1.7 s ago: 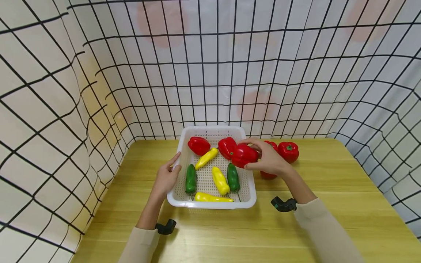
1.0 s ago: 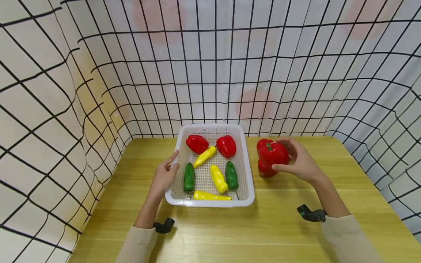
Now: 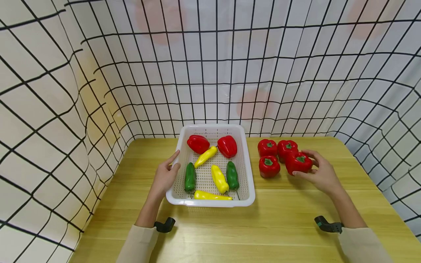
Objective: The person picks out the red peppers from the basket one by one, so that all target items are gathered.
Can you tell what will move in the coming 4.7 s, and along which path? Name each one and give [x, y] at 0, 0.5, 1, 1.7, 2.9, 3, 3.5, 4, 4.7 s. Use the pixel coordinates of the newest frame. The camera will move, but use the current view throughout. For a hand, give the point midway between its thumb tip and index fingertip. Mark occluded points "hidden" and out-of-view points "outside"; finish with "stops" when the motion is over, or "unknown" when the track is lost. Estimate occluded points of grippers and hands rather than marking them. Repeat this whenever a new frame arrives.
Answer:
red bell pepper: [298, 164] [296, 166] [292, 166] [293, 168] [287, 166] stops
right hand: [300, 160] [297, 164] [295, 165] [299, 162] [259, 130] [252, 128] [227, 124] [224, 129] [220, 138]

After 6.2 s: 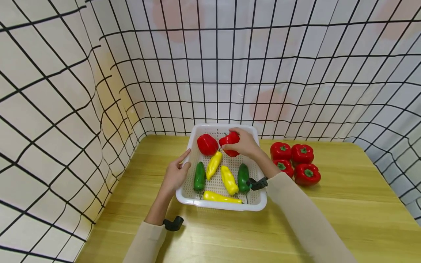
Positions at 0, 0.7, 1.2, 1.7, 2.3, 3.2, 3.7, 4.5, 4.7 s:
red bell pepper: [230, 144] [239, 142] [252, 145] [274, 154] [294, 170] [292, 187] stops
right hand: [229, 138] [239, 139] [252, 144] [274, 152] [293, 167] [292, 185] [290, 186] [298, 183] [304, 175]

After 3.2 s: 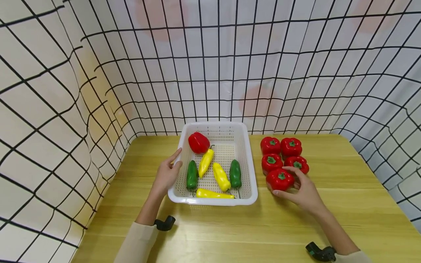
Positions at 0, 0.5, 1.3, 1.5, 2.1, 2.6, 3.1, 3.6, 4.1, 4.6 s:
right hand: [281, 179] [280, 180] [287, 176] [292, 168] [267, 150] [236, 134] [217, 127] [207, 132] [205, 140] [200, 146]

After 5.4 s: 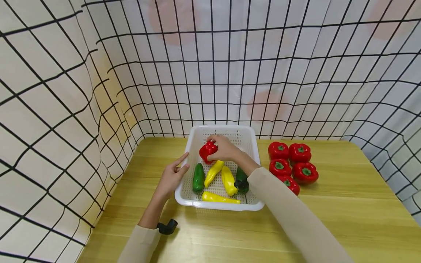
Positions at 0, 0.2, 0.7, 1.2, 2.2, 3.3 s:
red bell pepper: [209, 152] [211, 152] [219, 148] [230, 144] [281, 153] [319, 182]
right hand: [210, 149] [214, 150] [221, 149] [230, 145] [280, 148] [321, 178]

